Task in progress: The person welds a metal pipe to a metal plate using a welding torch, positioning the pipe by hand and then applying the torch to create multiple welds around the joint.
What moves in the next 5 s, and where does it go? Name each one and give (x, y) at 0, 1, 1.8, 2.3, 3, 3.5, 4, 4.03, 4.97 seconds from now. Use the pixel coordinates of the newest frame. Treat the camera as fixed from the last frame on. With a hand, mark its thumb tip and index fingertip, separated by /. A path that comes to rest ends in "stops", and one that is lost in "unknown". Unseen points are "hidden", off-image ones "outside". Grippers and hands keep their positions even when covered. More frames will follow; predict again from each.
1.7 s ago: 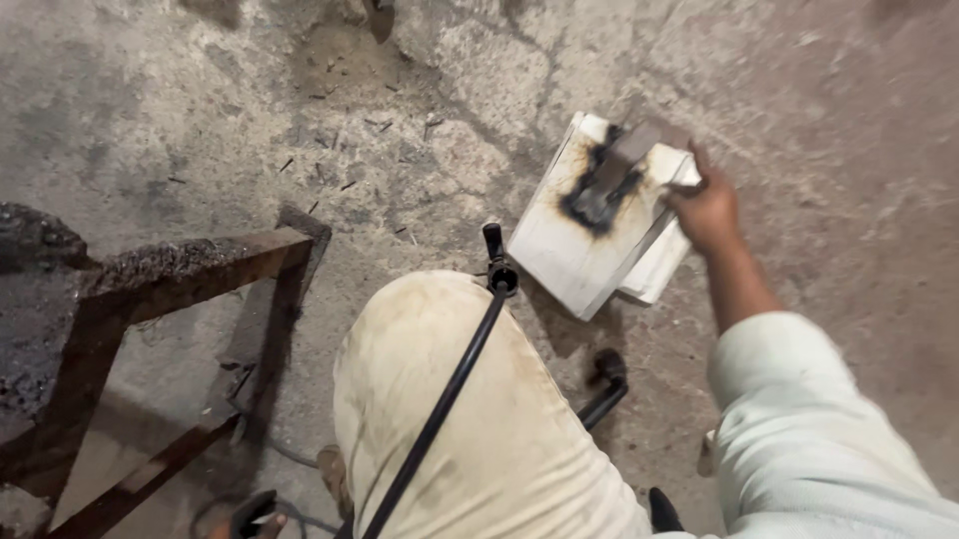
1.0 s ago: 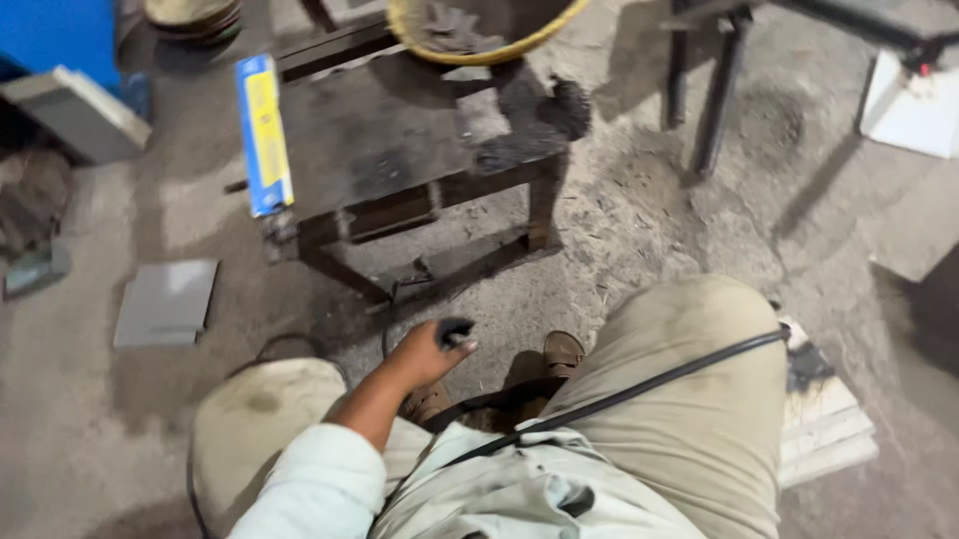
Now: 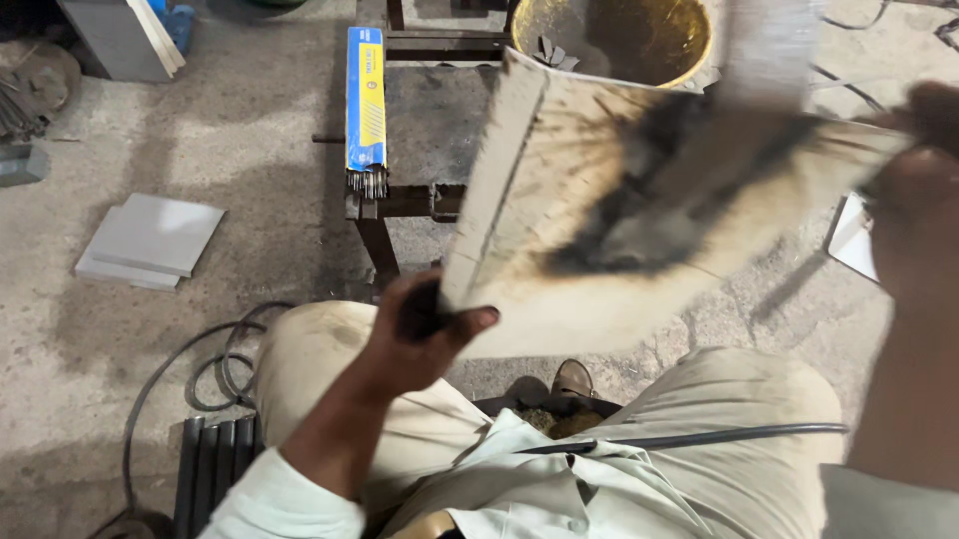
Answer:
white metal plate with bracket: (637, 210) (474, 144) (465, 145) (502, 141) stops
dark metal pipe: hidden hidden hidden hidden (338, 496) (342, 483) (329, 438) (321, 424) outside
left hand: (491, 319)/(483, 298) (423, 203)/(466, 181) (423, 227)/(462, 183) (249, 405)/(241, 406) (350, 465)/(328, 465) (329, 455)/(319, 454) (344, 420)/(309, 416) (337, 409)/(305, 404) (166, 321)/(77, 337)
right hand: (829, 200)/(909, 133) (590, 336)/(579, 299) (578, 320)/(567, 286) (514, 395)/(458, 393) (474, 384)/(450, 374) (491, 378)/(471, 377) (492, 381)/(474, 398) (484, 364)/(459, 382) (680, 304)/(632, 279)

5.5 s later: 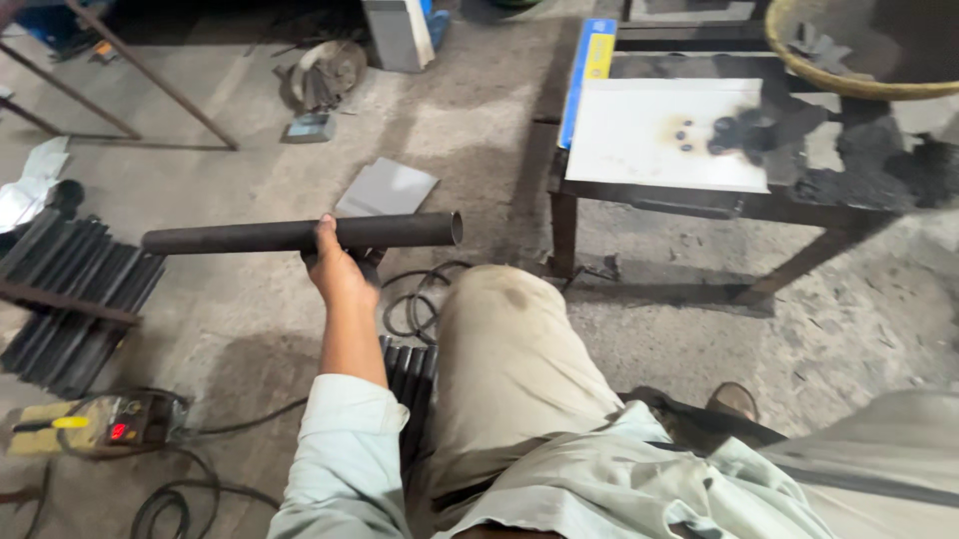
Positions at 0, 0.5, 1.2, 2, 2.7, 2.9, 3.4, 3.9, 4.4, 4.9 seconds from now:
dark metal pipe: (304, 235) (372, 199) (493, 159) (537, 161) (541, 167) (535, 170) (515, 154) (588, 57) (626, 101) (670, 119)
welding electrode holder with cable: hidden hidden (827, 234) (804, 238) (758, 240) (843, 247) (906, 213) (897, 149) (898, 164) (913, 180)
left hand: (325, 218)/(319, 221) (403, 196)/(399, 186) (568, 184)/(526, 140) (603, 184)/(561, 139) (598, 186)/(562, 150) (592, 186)/(560, 154) (554, 149)/(522, 131) (644, 84)/(600, 57) (658, 106)/(622, 86) (663, 106)/(627, 86)

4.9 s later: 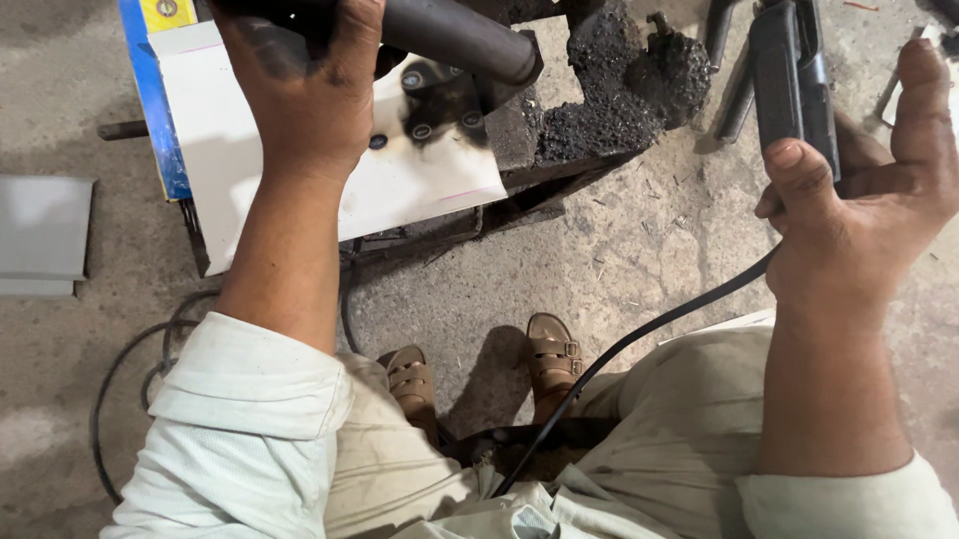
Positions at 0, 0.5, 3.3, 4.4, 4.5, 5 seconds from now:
dark metal pipe: (405, 18) (413, 20) (455, 21) outside outside outside
welding electrode holder with cable: (794, 82) (815, 89) (726, 145) (682, 146) (681, 149) (703, 146)
right hand: (763, 162)/(907, 69) (791, 157)/(924, 68) (666, 264)/(840, 100) (607, 254)/(728, 147) (606, 261)/(750, 129) (621, 273)/(800, 131)

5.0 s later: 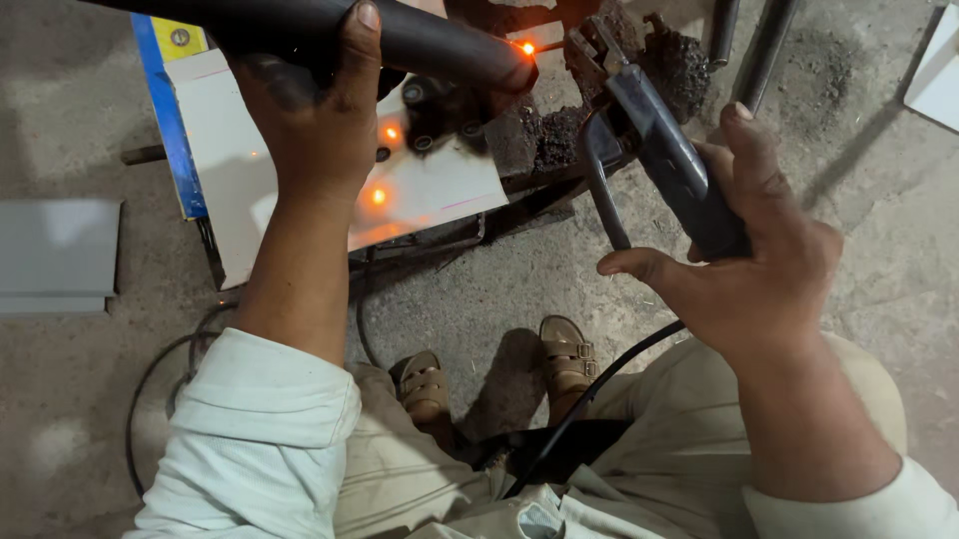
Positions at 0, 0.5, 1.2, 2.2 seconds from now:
left hand: (372, 28)/outside (366, 43)/(292, 4) (364, 47)/outside (361, 34)/outside
right hand: (601, 274)/(741, 128) (595, 270)/(709, 126) (599, 258)/(704, 122) (605, 261)/(718, 112)

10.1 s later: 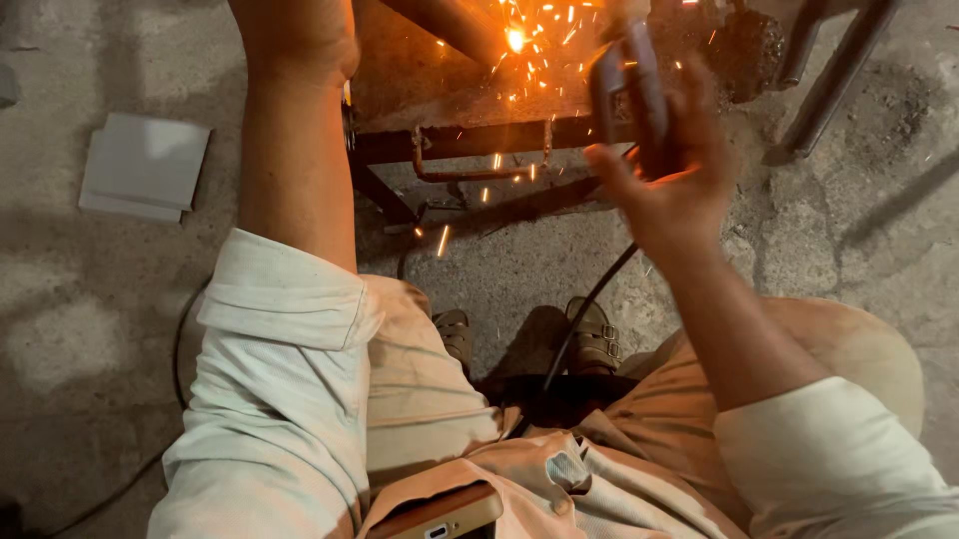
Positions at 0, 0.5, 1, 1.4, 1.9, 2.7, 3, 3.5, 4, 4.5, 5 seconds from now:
white metal plate with bracket: hidden (600, 1) (605, 28) (764, 151) (660, 241) (543, 227) (537, 218) (535, 226) (526, 234) (517, 239) (525, 239)
dark metal pipe: hidden outside (258, 5) (388, 28) (599, 104) (554, 252) (551, 261) (545, 250) (539, 248) stops
welding electrode holder with cable: (637, 93) outside (911, 363) (926, 333) (926, 333) (926, 333) (926, 333) (926, 333) (926, 333) (910, 347) (915, 336)
right hand: (598, 152)/(690, 58) outside (926, 354)/(902, 340) (896, 342)/(893, 327) outside (834, 336)/(863, 308) (831, 333)/(859, 305) (827, 327)/(859, 297) (908, 314)/outside (904, 328)/(908, 298) (919, 330)/outside

